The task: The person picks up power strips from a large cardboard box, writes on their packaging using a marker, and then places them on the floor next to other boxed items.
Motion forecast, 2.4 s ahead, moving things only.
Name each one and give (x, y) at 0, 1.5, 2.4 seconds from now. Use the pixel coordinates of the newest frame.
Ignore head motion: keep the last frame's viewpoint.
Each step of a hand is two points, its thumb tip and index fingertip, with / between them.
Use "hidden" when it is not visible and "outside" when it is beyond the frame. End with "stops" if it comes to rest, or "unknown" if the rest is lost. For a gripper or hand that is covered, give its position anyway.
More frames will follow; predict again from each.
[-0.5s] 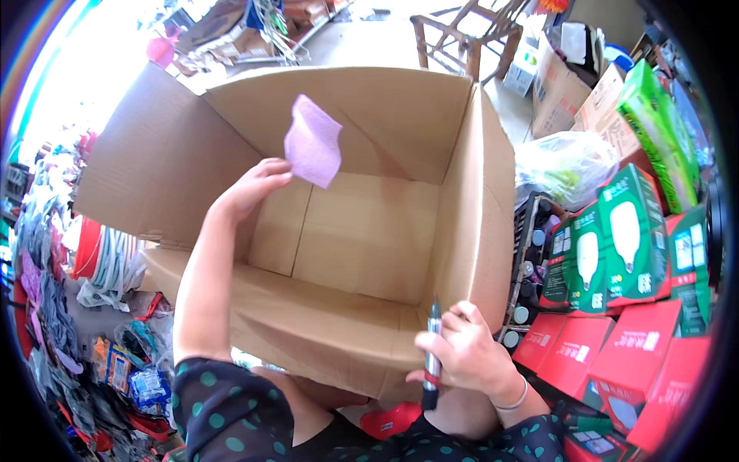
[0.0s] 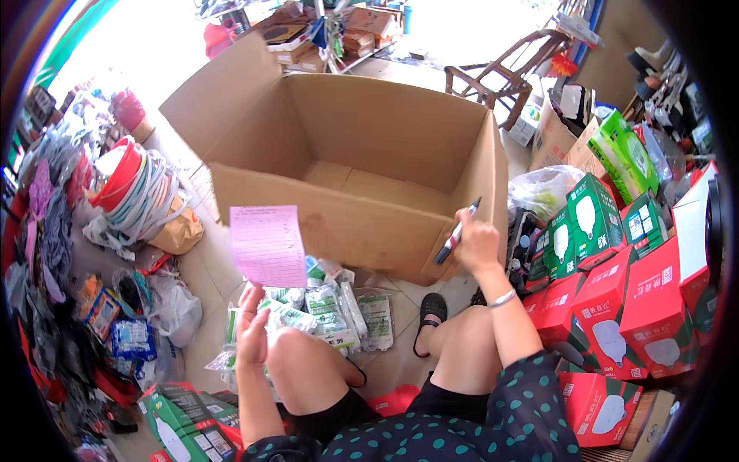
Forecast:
large open cardboard box: (358, 173) (383, 108) (340, 155)
pink paper sheet: (267, 245) (301, 137) (331, 322)
black marker pen: (457, 232) (368, 154) (396, 305)
left hand: (267, 314)/(259, 287) (306, 199)/(281, 174) (331, 398)/(323, 366)
right hand: (458, 232)/(463, 221) (370, 159)/(364, 149) (358, 304)/(357, 288)

